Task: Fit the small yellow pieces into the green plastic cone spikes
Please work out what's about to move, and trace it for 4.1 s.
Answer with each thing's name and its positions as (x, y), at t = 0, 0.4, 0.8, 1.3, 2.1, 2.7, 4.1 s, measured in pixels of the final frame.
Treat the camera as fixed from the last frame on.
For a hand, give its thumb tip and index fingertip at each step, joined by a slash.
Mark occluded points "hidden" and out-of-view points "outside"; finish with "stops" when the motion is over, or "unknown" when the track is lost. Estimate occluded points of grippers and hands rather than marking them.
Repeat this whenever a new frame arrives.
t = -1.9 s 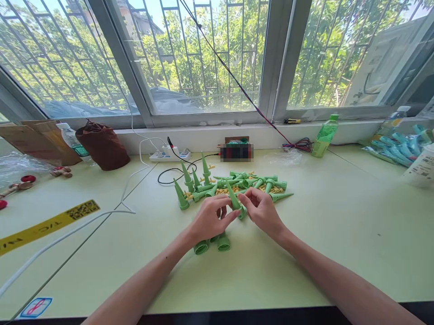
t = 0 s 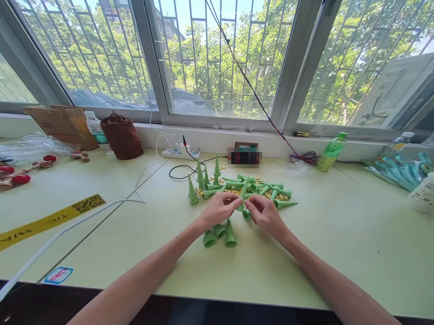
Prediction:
left hand: (244, 200)/(242, 210) (244, 200)/(232, 212) (245, 199)/(232, 211) (248, 200)/(238, 211) (247, 211)/(246, 208) (246, 205)/(252, 197) (251, 204)/(247, 213)
right hand: (245, 202)/(253, 212) (245, 204)/(254, 215) (245, 203)/(253, 214) (250, 197)/(253, 210) (251, 196)/(256, 213) (251, 194)/(257, 210) (249, 199)/(251, 212)

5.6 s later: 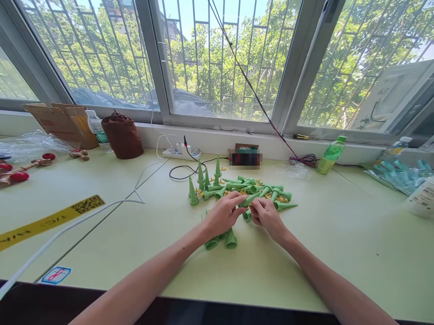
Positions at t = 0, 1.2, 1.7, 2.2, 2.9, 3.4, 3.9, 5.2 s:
left hand: (246, 207)/(253, 202) (249, 208)/(245, 212) (248, 208)/(239, 213) (252, 207)/(250, 212) (250, 203)/(242, 215) (250, 209)/(245, 214) (248, 205)/(252, 206) (245, 199)/(245, 212)

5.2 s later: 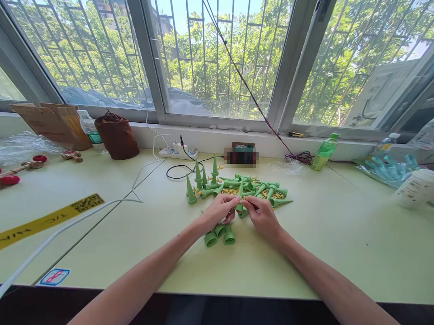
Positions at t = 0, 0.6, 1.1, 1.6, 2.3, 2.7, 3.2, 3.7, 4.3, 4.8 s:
left hand: (242, 196)/(242, 209) (248, 201)/(246, 203) (247, 201)/(242, 194) (246, 203)/(243, 194) (245, 203)/(244, 193) (244, 203)/(247, 196) (243, 198)/(248, 200) (243, 199)/(240, 210) (245, 203)/(239, 213) (245, 203)/(239, 214)
right hand: (243, 201)/(249, 212) (247, 194)/(246, 202) (248, 193)/(248, 203) (248, 193)/(253, 206) (249, 193)/(254, 208) (249, 193)/(254, 209) (245, 196)/(249, 210) (242, 202)/(252, 214) (243, 206)/(257, 215) (242, 206)/(257, 216)

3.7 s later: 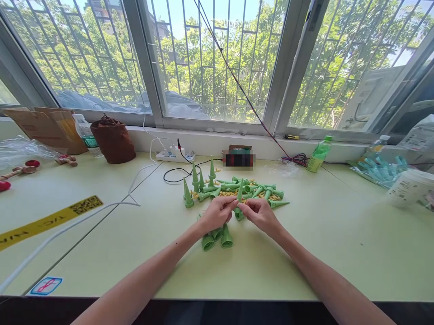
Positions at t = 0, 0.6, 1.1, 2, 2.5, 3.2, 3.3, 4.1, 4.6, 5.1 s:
green plastic cone spike: (239, 197) (241, 197) (242, 198) (244, 199) (243, 199) (244, 197) (243, 197) (232, 190) (232, 199) (230, 202)
left hand: (241, 201)/(237, 213) (242, 206)/(236, 216) (243, 206)/(237, 217) (241, 209)/(235, 219) (241, 209)/(235, 220) (242, 201)/(236, 215) (242, 201)/(237, 215) (239, 200)/(234, 199) (234, 208)/(232, 204) (232, 210)/(230, 207)
right hand: (239, 205)/(249, 217) (241, 209)/(254, 218) (240, 209)/(254, 219) (237, 210)/(251, 218) (238, 210)/(251, 217) (235, 209)/(252, 217) (236, 208)/(252, 216) (250, 192)/(251, 202) (252, 200)/(248, 198) (251, 203)/(247, 201)

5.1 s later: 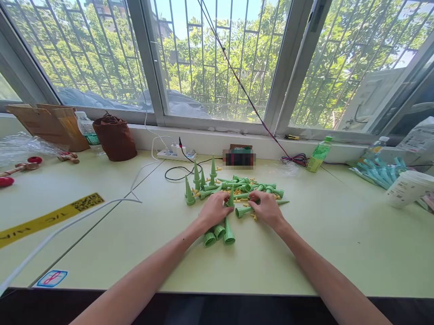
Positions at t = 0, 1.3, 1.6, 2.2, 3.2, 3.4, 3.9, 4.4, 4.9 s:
small yellow piece: hidden hidden (224, 203) (239, 193) (242, 197) hidden hidden hidden hidden
left hand: (232, 208)/(230, 206) (222, 207)/(221, 209) (222, 201)/(221, 205) (237, 195)/(238, 197) (239, 201)/(238, 194) (236, 199)/(230, 182) (233, 204)/(231, 200) (233, 204)/(231, 203) (229, 200)/(229, 199)
right hand: (250, 201)/(247, 200) (251, 197)/(249, 201) (251, 195)/(250, 201) (244, 197)/(242, 202) (244, 197)/(243, 199) (248, 192)/(248, 194) (247, 194)/(247, 196) stops

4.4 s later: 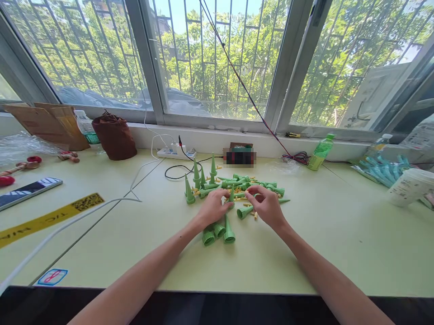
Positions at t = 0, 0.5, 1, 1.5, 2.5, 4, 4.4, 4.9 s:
left hand: (233, 202)/(231, 201) (230, 199)/(229, 198) (234, 201)/(228, 202) (237, 200)/(230, 203) (240, 194)/(237, 200) (242, 196)/(237, 200) stops
right hand: (247, 193)/(246, 195) (246, 193)/(246, 195) (246, 193)/(246, 196) (246, 194)/(246, 197) (247, 194)/(247, 196) (241, 199)/(240, 198) (242, 198)/(242, 199) (243, 195)/(247, 208)

